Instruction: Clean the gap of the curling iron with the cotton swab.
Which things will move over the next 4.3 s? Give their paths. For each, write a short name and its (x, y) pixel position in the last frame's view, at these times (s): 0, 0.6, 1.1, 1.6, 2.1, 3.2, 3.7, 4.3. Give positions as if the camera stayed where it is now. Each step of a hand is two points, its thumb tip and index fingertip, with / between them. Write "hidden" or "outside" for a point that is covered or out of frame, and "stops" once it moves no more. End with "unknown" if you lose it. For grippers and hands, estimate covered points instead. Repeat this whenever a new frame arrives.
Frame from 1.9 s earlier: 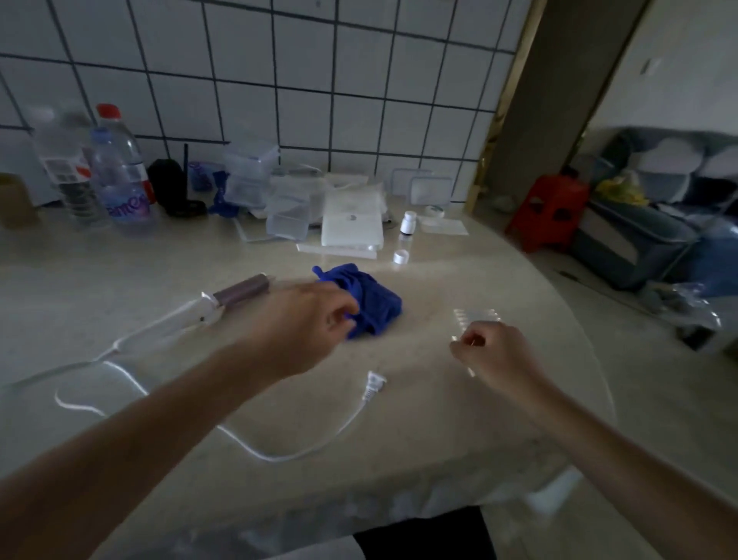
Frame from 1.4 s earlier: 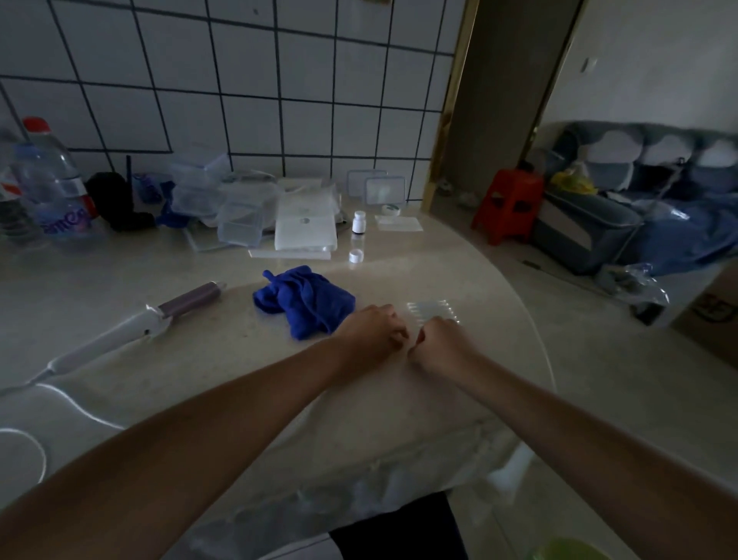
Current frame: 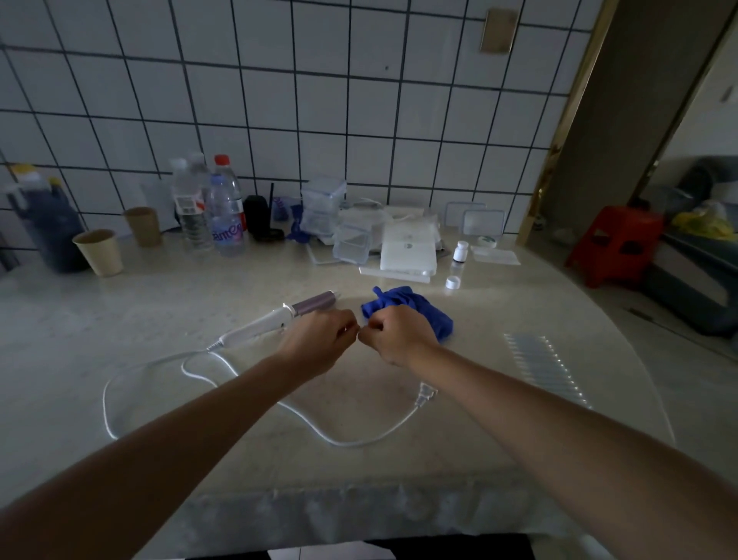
white and purple curling iron: (279, 318) (279, 318) (287, 315) (285, 320) (312, 298) (324, 310) (334, 317) (332, 317)
cotton swab: (359, 329) (369, 336) (357, 329) (342, 309) (348, 300) (338, 312) (348, 307) (347, 307)
left hand: (352, 323)/(347, 337) (355, 333)/(358, 345) (309, 290)/(310, 306) (288, 325)/(271, 322) (308, 279)/(322, 300) (315, 300)/(335, 320) (326, 305)/(344, 328) (328, 302)/(337, 327)
right hand: (362, 331)/(381, 347) (363, 330)/(380, 347) (370, 337)/(361, 352) (351, 319)/(344, 335) (355, 307)/(341, 302) (341, 314)/(342, 317) (346, 308)/(351, 312) (347, 311)/(351, 314)

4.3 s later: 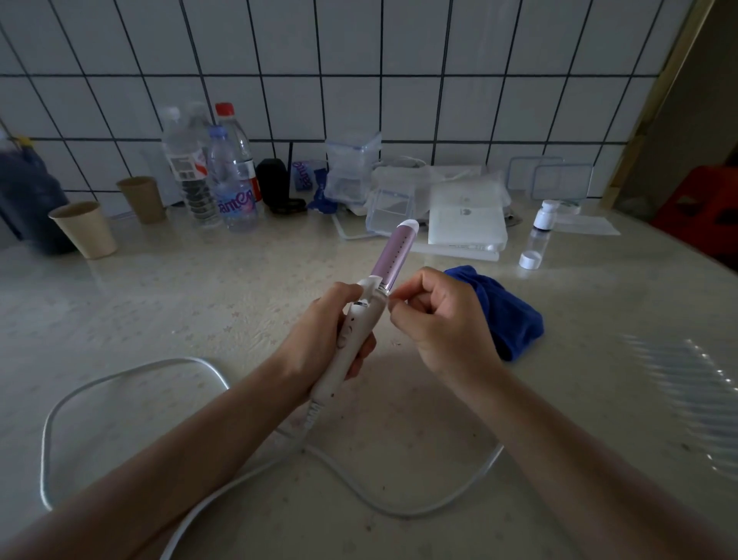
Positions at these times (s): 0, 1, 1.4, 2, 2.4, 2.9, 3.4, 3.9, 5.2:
white and purple curling iron: (366, 309) (364, 316) (360, 317) (355, 314) (349, 308) (341, 304) (338, 303) (342, 302) (367, 310)
cotton swab: (389, 298) (379, 312) (368, 327) (351, 340) (333, 362) (330, 367) (328, 365) (334, 355) (384, 294)
left hand: (359, 290)/(373, 328) (378, 290)/(378, 301) (367, 290)/(376, 312) (355, 289)/(359, 323) (339, 296)/(346, 315) (324, 287)/(372, 297) (323, 289)/(372, 297) (325, 286)/(373, 298) (354, 276)/(392, 322)
right hand: (388, 304)/(394, 309) (379, 320)/(385, 325) (367, 333)/(372, 336) (357, 350)/(361, 351) (341, 368)/(351, 369) (333, 371)/(337, 372) (333, 372)/(338, 373) (339, 359)/(339, 360) (389, 299)/(397, 310)

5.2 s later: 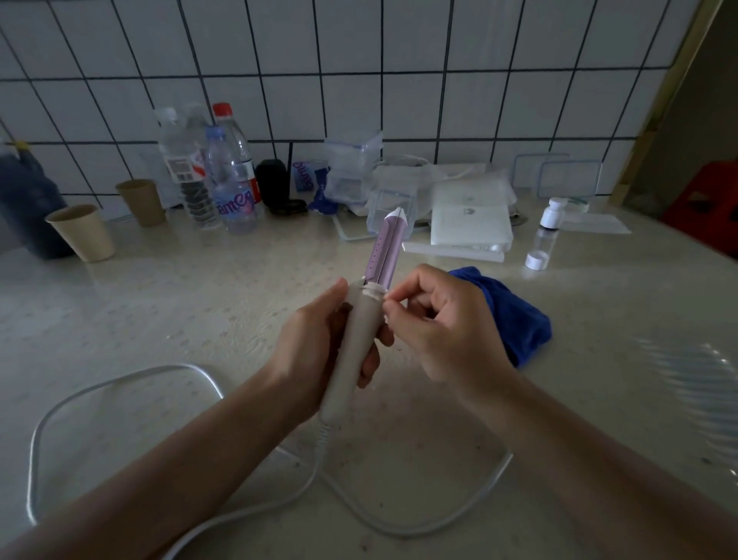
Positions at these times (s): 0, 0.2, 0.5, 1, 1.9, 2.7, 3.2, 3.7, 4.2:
white and purple curling iron: (366, 314) (359, 317) (362, 317) (357, 317) (348, 317) (349, 319) (353, 316) (348, 317) (346, 315)
cotton swab: (382, 298) (363, 325) (384, 300) (363, 323) (321, 387) (351, 337) (358, 329) (350, 346) (331, 386)
left hand: (350, 280)/(390, 327) (347, 286)/(382, 319) (348, 286)/(386, 324) (354, 287)/(383, 319) (338, 287)/(375, 312) (352, 272)/(378, 321) (360, 273)/(384, 317) (362, 273)/(376, 321) (354, 270)/(368, 317)
right hand: (387, 303)/(396, 315) (368, 330)/(374, 337) (392, 304)/(398, 315) (370, 328)/(376, 335) (329, 389)/(336, 392) (356, 342)/(362, 348) (366, 334)/(370, 341) (358, 348)/(360, 352) (339, 385)/(341, 387)

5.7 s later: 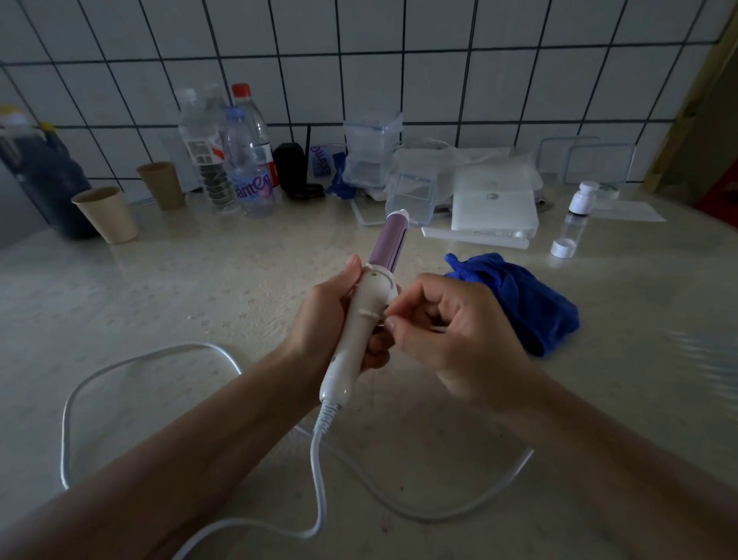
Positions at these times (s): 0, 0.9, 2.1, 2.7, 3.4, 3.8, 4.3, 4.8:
white and purple curling iron: (369, 303) (370, 292) (374, 296) (375, 292) (385, 295) (373, 286) (387, 288) (394, 295)
cotton swab: (383, 316) (398, 295) (397, 300) (383, 315) (404, 300) (413, 278) (457, 239) (445, 260)
left hand: (363, 257)/(405, 301) (355, 247)/(399, 295) (376, 266)/(399, 300) (384, 263)/(398, 299) (395, 262)/(413, 302) (394, 272)/(396, 287) (376, 268)/(416, 295) (389, 279)/(421, 306)
right hand: (390, 325)/(389, 325) (405, 301)/(408, 309) (400, 305)/(411, 313) (394, 325)/(396, 329) (403, 303)/(410, 311) (421, 280)/(418, 285) (478, 238)/(467, 246) (456, 264)/(449, 267)

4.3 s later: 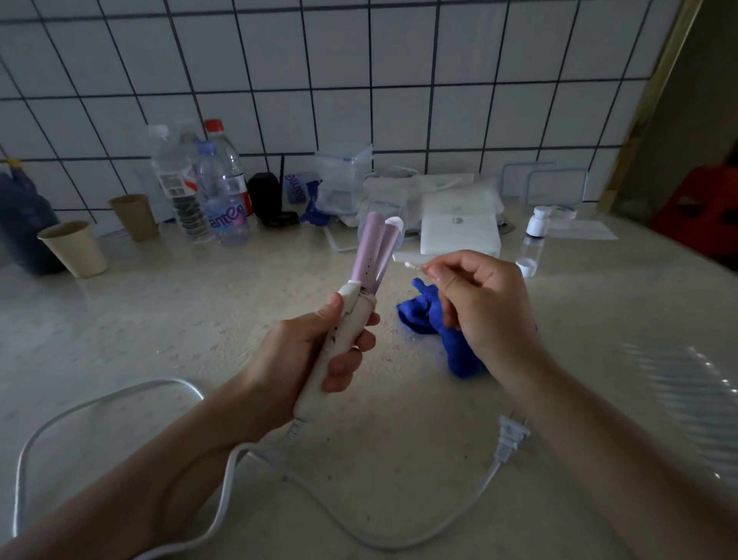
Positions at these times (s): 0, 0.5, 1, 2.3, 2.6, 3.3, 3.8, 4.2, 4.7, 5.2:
white and purple curling iron: (352, 316) (359, 323) (362, 330) (369, 338) (368, 339) (370, 342) (367, 336) stops
cotton swab: (416, 267) (406, 288) (430, 268) (434, 273) (425, 283) (437, 277) (406, 303) (414, 292) (403, 300) (429, 275)
left hand: (340, 298)/(381, 321) (352, 308)/(386, 332) (355, 315)/(391, 344) (364, 323)/(393, 352) (366, 323)/(388, 351) (370, 328)/(382, 356) (365, 326)/(385, 350) (358, 317)/(395, 348) stops
right hand: (437, 266)/(425, 274) (417, 291)/(410, 294) (442, 271)/(433, 275) (438, 276)/(439, 283) (428, 285)/(431, 291) (437, 278)/(440, 288) (408, 304)/(411, 311) (419, 291)/(420, 296) (406, 299)/(408, 304) (434, 278)/(433, 282)

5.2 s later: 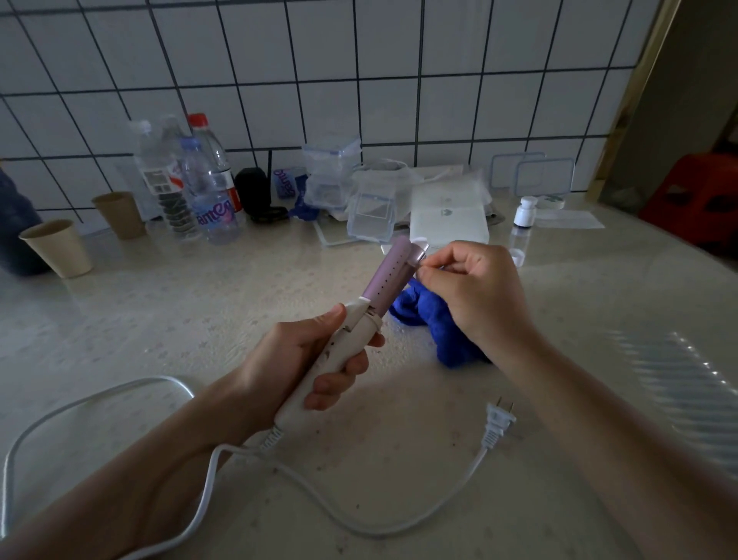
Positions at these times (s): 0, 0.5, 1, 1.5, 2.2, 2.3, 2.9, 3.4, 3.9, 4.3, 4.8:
white and purple curling iron: (352, 329) (348, 325) (352, 326) (350, 326) (306, 297) (303, 296) (334, 303) (351, 318) stops
cotton swab: (415, 267) (392, 287) (411, 270) (433, 247) (403, 269) (402, 269) (411, 259) (413, 261) (429, 259) (408, 279) (380, 307)
left hand: (344, 309)/(383, 342) (341, 306)/(382, 339) (342, 309)/(382, 342) (340, 306)/(378, 337) (301, 275)/(340, 309) (299, 273)/(335, 309) (315, 277)/(358, 310) (348, 305)/(362, 330) (359, 320)/(356, 339) (357, 318)/(353, 340) (353, 315)/(349, 336)
right hand: (421, 269)/(419, 274) (398, 289)/(398, 292) (415, 272)/(414, 275) (440, 252)/(442, 258) (415, 275)/(414, 280) (415, 275)/(414, 281) (418, 268)/(418, 273) (424, 267)/(420, 273) (438, 266)/(431, 269) (417, 284)/(410, 285) (384, 307)/(381, 315)

